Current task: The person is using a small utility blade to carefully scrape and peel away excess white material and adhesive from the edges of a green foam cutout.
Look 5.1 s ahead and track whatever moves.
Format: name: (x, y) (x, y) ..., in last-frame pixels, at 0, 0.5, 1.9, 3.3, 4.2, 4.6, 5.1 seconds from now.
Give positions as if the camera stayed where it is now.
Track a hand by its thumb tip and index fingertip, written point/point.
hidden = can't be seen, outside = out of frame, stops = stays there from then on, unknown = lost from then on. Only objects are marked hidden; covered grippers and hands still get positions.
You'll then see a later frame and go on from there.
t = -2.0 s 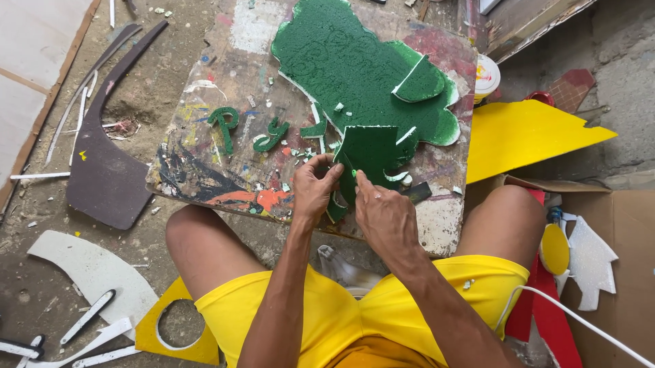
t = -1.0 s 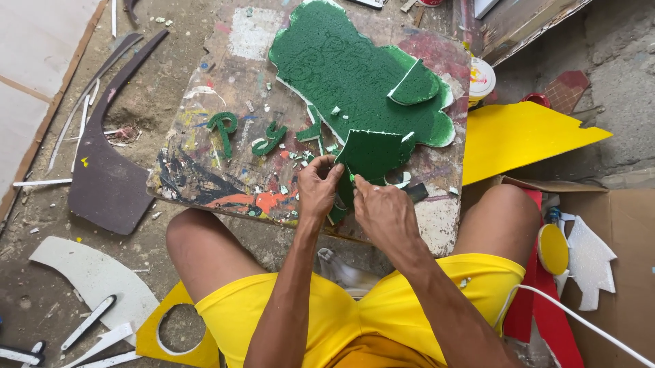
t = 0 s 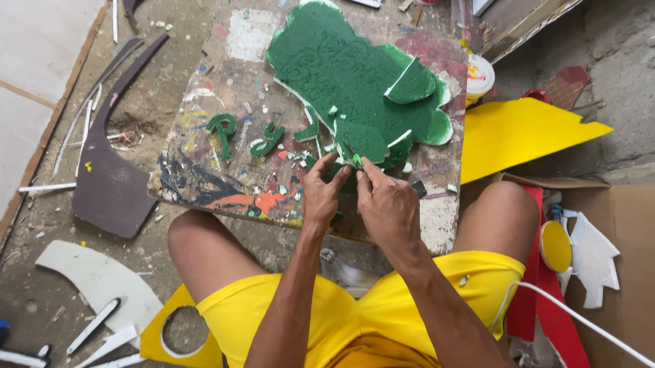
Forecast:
bright green utility knife: (357, 160) (356, 166) (356, 160) (352, 180) (351, 178) (351, 180) (398, 175)
square green foam piece: (360, 141) (358, 144) (379, 147) (366, 140) (367, 137) (362, 135) (352, 135)
left hand: (349, 166)/(340, 154) (322, 158)/(318, 158) (352, 170)/(348, 162) (339, 161)/(333, 153) (336, 156)/(333, 149) (330, 150)/(324, 142) (265, 162)/(258, 154)
right hand: (362, 175)/(362, 159) (359, 178)/(360, 167) (360, 173)/(361, 159) (359, 193)/(358, 180) (358, 187)/(357, 179) (357, 191)/(355, 180) (401, 186)/(403, 174)

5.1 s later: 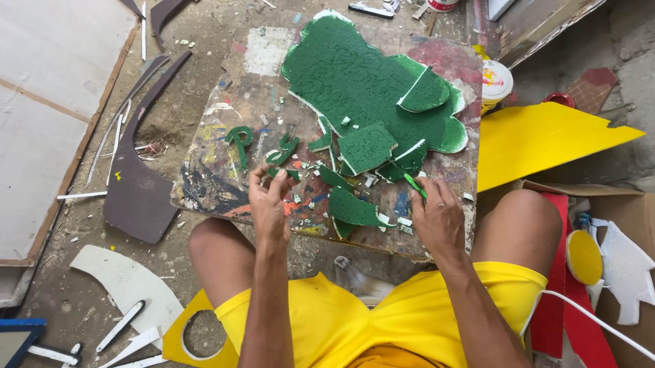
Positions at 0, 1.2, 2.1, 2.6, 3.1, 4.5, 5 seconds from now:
square green foam piece: (366, 147) (366, 147) (366, 147) (366, 147) (366, 147) (416, 131) (392, 143)
small green foam letter cutout: (286, 173) (352, 191) (343, 174) (309, 189) stops
left hand: (280, 171)/(273, 163) (356, 209)/(348, 189) (341, 177)/(333, 164) (307, 190)/(301, 180) (305, 191)/(300, 184) (311, 190)/(308, 190) (308, 192)/(305, 191)
right hand: (415, 194)/(418, 182) (364, 186)/(362, 178) (349, 169)/(346, 156) (372, 194)/(375, 203) (359, 232)/(366, 197) (414, 152)/(420, 138) (395, 164)/(393, 154)

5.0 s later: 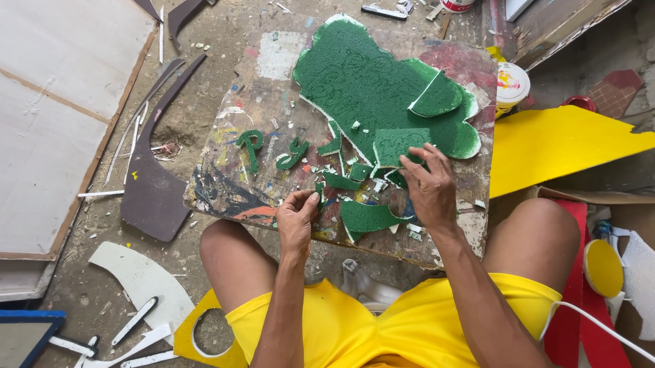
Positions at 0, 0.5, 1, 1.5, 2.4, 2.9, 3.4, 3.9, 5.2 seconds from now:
square green foam piece: (401, 147) (396, 153) (405, 157) (404, 157) (400, 158) (470, 101) (422, 124) stops
wide curved green foam offcut: (368, 217) (368, 217) (368, 217) (367, 217) (397, 209) stops
small triangular green foam offcut: (330, 147) (330, 147) (330, 147) (330, 147) (330, 147) (330, 147) (330, 147) (327, 148) (322, 163)
green foam wedge with long white edge: (408, 167) (408, 167) (408, 167) (408, 167) (408, 167) (408, 167) (408, 167) (408, 167) (391, 179)
right hand: (404, 168)/(403, 158) (396, 177)/(395, 169) (410, 181)/(409, 167) (382, 231)/(383, 202) (398, 185)/(409, 136) (466, 118)/(486, 102) (421, 154)/(426, 141) (337, 147)/(349, 144) (395, 162)/(398, 179)

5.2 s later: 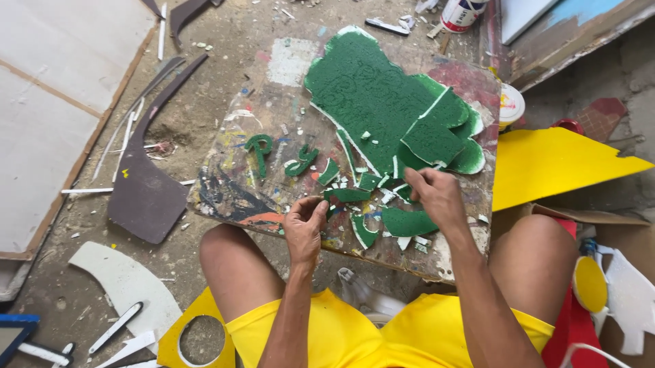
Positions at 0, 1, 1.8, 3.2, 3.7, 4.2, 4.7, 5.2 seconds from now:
small green foam letter cutout: (326, 201) (309, 205) (328, 204) (326, 204) (330, 206) (328, 205) (356, 213) (366, 214)
narrow crescent green foam offcut: (362, 231) (362, 231) (362, 231) (362, 231) (362, 231) (364, 227) (385, 197) (372, 191)
green foam wedge with long white edge: (405, 191) (448, 184) stops
tiny curved green foam scrap: hidden hidden hidden (410, 157) (431, 158) (403, 155) stops
left hand: (326, 203)/(319, 201) (305, 204)/(301, 204) (325, 207)/(320, 197) (322, 207)/(318, 202) (329, 208)/(324, 202) (326, 207)/(322, 201) (352, 219)/(352, 206) (361, 221)/(362, 208)
right hand: (405, 174)/(407, 191) (450, 201)/(451, 194) (368, 182)/(373, 166) (412, 161)/(418, 156) (436, 168)/(438, 160) (360, 243)/(373, 226) (398, 204)/(385, 190) (377, 196)/(365, 177)

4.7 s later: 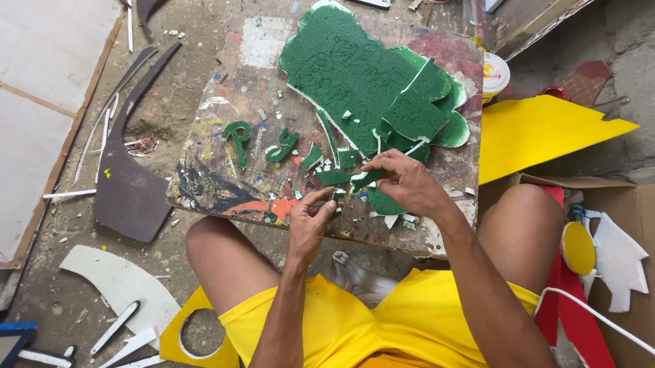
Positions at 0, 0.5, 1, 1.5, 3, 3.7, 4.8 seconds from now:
narrow crescent green foam offcut: (365, 178) (352, 173) (347, 174) (343, 172) (359, 189) stops
short angular green foam scrap: hidden hidden hidden hidden (390, 148) (453, 126) (458, 127)
left hand: (334, 202)/(334, 190) (344, 204)/(344, 191) (342, 204)/(344, 191) (342, 204)/(344, 192) (322, 197)/(321, 184) (330, 200)/(329, 186) (334, 199)/(333, 185)
right hand: (378, 184)/(365, 171) (357, 178)/(344, 158) (354, 179)/(337, 160) (351, 178)/(335, 160) (381, 156)/(393, 144) (450, 131)/(456, 128) (466, 136)/(471, 130)

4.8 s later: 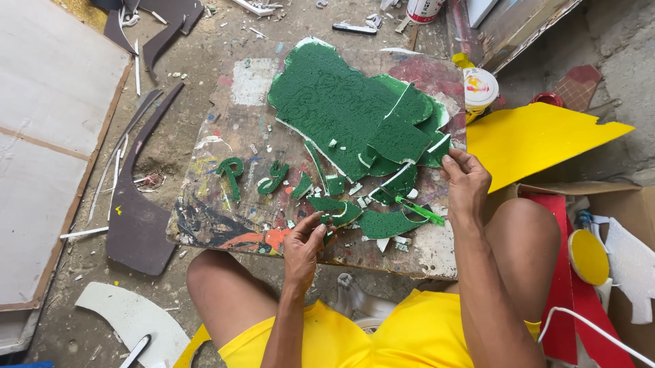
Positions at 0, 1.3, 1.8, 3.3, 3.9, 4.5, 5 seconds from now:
small green foam letter cutout: (325, 220) (317, 223) (300, 219) stops
narrow crescent green foam offcut: (348, 214) (348, 214) (348, 214) (382, 168) (392, 161) (393, 161) (421, 151)
short angular green foam scrap: (438, 149) (439, 151) (378, 177) stops
left hand: (322, 227)/(321, 213) (314, 229)/(312, 211) (299, 228)/(292, 210) (297, 225)/(290, 211) (299, 225)/(295, 215) stops
right hand: (446, 157)/(451, 151) (445, 161)/(451, 154) (350, 209)/(356, 186) (391, 179)/(409, 172) (395, 175)/(400, 172) (401, 173)/(404, 170) (429, 164)/(432, 158)

